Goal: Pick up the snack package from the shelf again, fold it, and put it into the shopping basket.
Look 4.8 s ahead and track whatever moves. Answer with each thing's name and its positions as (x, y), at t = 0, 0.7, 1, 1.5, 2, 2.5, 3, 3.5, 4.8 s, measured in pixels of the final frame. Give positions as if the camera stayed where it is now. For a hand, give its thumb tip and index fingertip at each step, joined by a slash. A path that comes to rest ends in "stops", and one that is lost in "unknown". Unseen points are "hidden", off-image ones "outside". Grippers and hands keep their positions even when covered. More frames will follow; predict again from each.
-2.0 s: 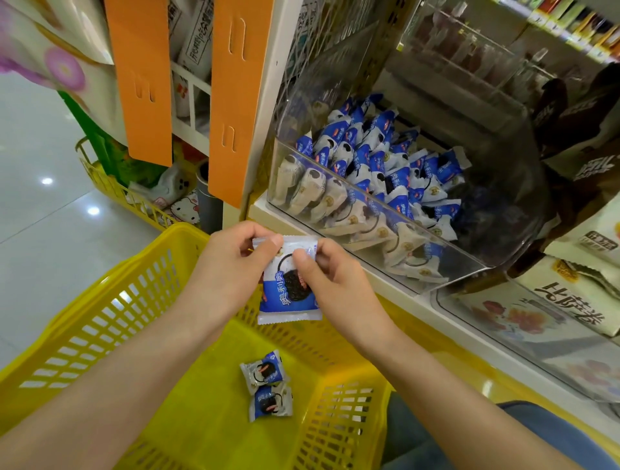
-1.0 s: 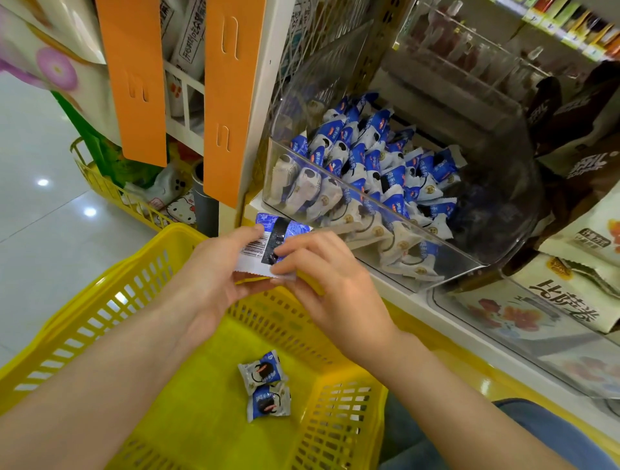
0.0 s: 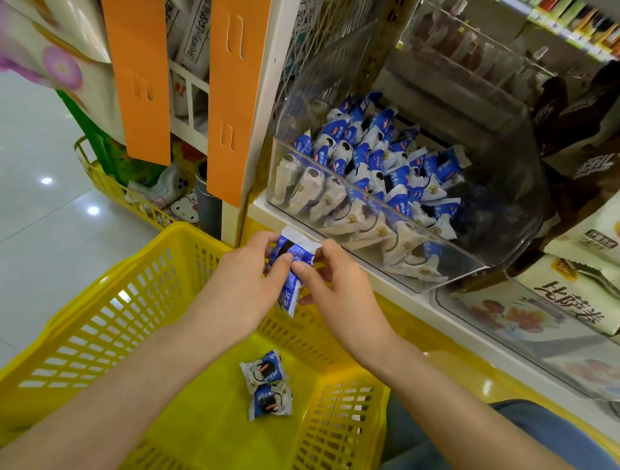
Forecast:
blue and white Oreo packet: (294, 266) (297, 269) (297, 259) (290, 254) (297, 234) (304, 148) (288, 125) (288, 120) (420, 96)
blue and white Oreo packet: hidden hidden hidden hidden hidden hidden hidden (409, 78) (314, 154)
left hand: (288, 244)/(286, 222) (280, 247)/(294, 232) (296, 248)/(310, 236) (281, 229)/(292, 243) (299, 211)/(315, 211) (301, 150)/(309, 145) (288, 125)/(290, 120) (282, 118)/(297, 119) (326, 161)/(314, 138)
right hand: (289, 259)/(292, 259) (297, 251)/(297, 254) (309, 236)/(294, 245) (299, 240)/(300, 242) (303, 221)/(303, 226) (395, 81)/(381, 84) (374, 99)/(387, 118) (438, 42)/(438, 49) (425, 89)/(424, 102)

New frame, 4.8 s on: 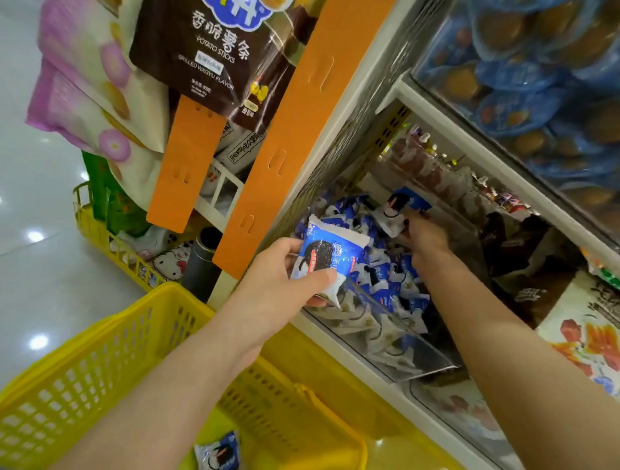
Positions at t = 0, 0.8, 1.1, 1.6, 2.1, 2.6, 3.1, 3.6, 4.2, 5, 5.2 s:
blue and white Oreo packet: (400, 210) (367, 210) hidden hidden hidden hidden hidden hidden hidden hidden hidden
blue and white Oreo packet: (327, 258) (328, 250) (331, 254) (321, 316) (303, 354) (301, 352) (298, 343) (296, 373) (290, 381) (295, 311) (313, 326)
left hand: (337, 266)/(329, 245) (337, 260)/(325, 237) (340, 265)/(331, 242) (333, 327)/(320, 294) (312, 318)/(315, 321) (319, 322)/(312, 327) (304, 323)/(313, 311) (294, 314)/(286, 337) (304, 325)/(294, 341) (285, 297)/(295, 297) (298, 312)/(313, 306)
right hand: (405, 206)/(403, 215) (369, 207)/(370, 219) (383, 187)/(377, 205) (367, 254)/(349, 258) (321, 306)/(314, 332) (321, 319)/(317, 327) (292, 360)/(308, 313) (284, 362)/(303, 333) (298, 341)/(299, 347) (326, 328)/(317, 316) (323, 318)/(310, 315)

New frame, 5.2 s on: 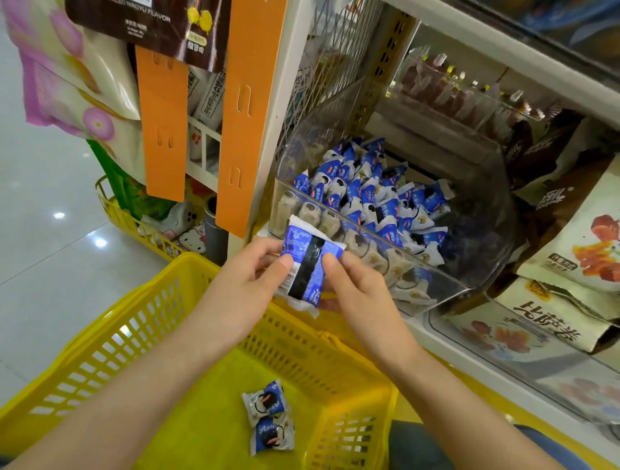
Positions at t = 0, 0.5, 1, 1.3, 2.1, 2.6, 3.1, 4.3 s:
blue and white Oreo packet: (308, 266) (306, 269) (295, 279) (298, 263) (312, 179) (308, 171) (305, 173) (414, 151)
blue and white Oreo packet: hidden hidden hidden hidden hidden hidden (380, 150) (306, 182)
left hand: (291, 254)/(303, 245) (308, 269)/(297, 258) (278, 255)/(286, 256) (284, 237)/(308, 241) (320, 182)/(323, 176) (314, 175)/(318, 168) (315, 160)/(328, 170) (306, 183)/(306, 170)
right hand: (318, 257)/(305, 256) (307, 270)/(306, 266) (297, 272)/(292, 257) (310, 261)/(307, 235) (397, 154)/(401, 167) (395, 155)/(395, 164) (392, 120)/(385, 133) (428, 135)/(420, 153)

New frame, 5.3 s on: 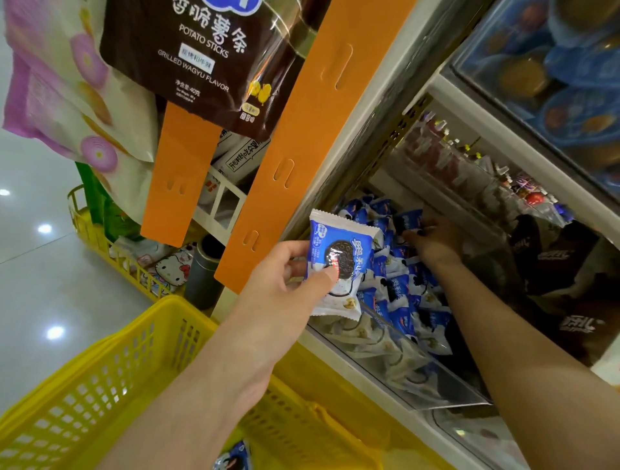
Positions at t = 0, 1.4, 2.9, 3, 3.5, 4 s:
blue and white Oreo packet: (339, 265) (342, 370) (322, 406) (323, 407) (316, 369) (331, 348)
left hand: (337, 266)/(330, 242) (350, 330)/(357, 329) (319, 340)/(330, 370) (320, 341)/(329, 367) (318, 331)/(335, 356) (323, 345)/(327, 320)
right hand: (404, 230)/(414, 222) (356, 333)/(351, 333) (334, 359)/(328, 358) (337, 358)/(333, 366) (334, 383)/(321, 373) (362, 337)/(333, 333)

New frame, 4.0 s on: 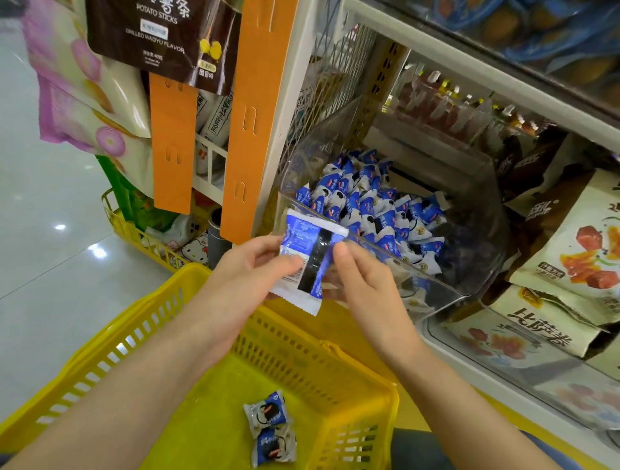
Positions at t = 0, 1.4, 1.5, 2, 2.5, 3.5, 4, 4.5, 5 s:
blue and white Oreo packet: (308, 260) (309, 244) (313, 224) (325, 175) (325, 172) (331, 179) (369, 167) (418, 176) hidden
blue and white Oreo packet: hidden hidden hidden hidden hidden (374, 218) (363, 209) (348, 196) (350, 196)
left hand: (301, 257)/(303, 238) (325, 234)/(332, 218) (325, 221)/(326, 207) (333, 172)/(331, 167) (333, 166)/(332, 160) (334, 176)/(338, 166) (355, 168)/(356, 149) (344, 202)/(342, 221) (341, 203)/(336, 228)
right hand: (332, 245)/(310, 249) (321, 231)/(331, 207) (339, 196)/(337, 186) (424, 173)/(422, 183) (407, 193)/(414, 198) (370, 199)/(373, 194) (366, 172)/(358, 168) (411, 175)/(421, 179) (399, 154)/(391, 168)

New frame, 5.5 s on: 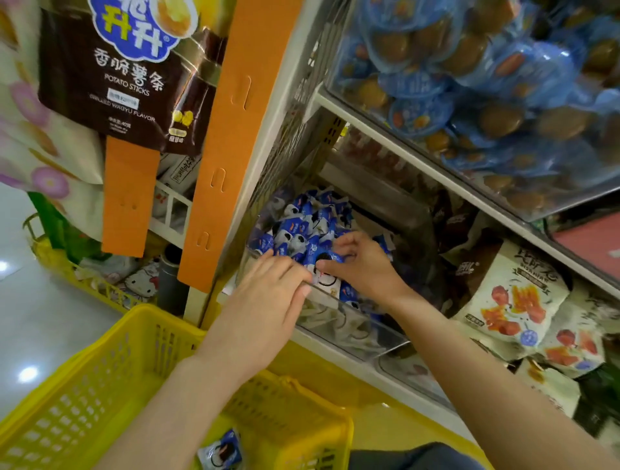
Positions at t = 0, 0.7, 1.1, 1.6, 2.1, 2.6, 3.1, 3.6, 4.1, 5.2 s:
blue and white Oreo packet: (326, 274) (311, 317) (321, 275) (336, 288) (308, 259) (300, 230) (308, 238) (309, 240) (310, 244) hidden
blue and white Oreo packet: hidden hidden hidden hidden hidden hidden hidden (372, 242) (370, 207) (309, 257)
left hand: (309, 280)/(319, 276) (314, 283)/(325, 277) (320, 283)/(314, 268) (325, 308)/(327, 272) (314, 262)/(303, 251) (306, 232)/(292, 224) (311, 237)/(302, 228) (312, 239)/(303, 231) (312, 244)/(302, 233) (277, 239)/(316, 236)
right hand: (313, 260)/(332, 242) (322, 293)/(318, 288) (352, 259)/(352, 264) (349, 292)/(358, 279) (375, 209)/(375, 205) (370, 224)/(376, 230) (356, 232)/(369, 240) (352, 211)/(359, 227) (365, 191)/(364, 196) (316, 244)/(306, 250)

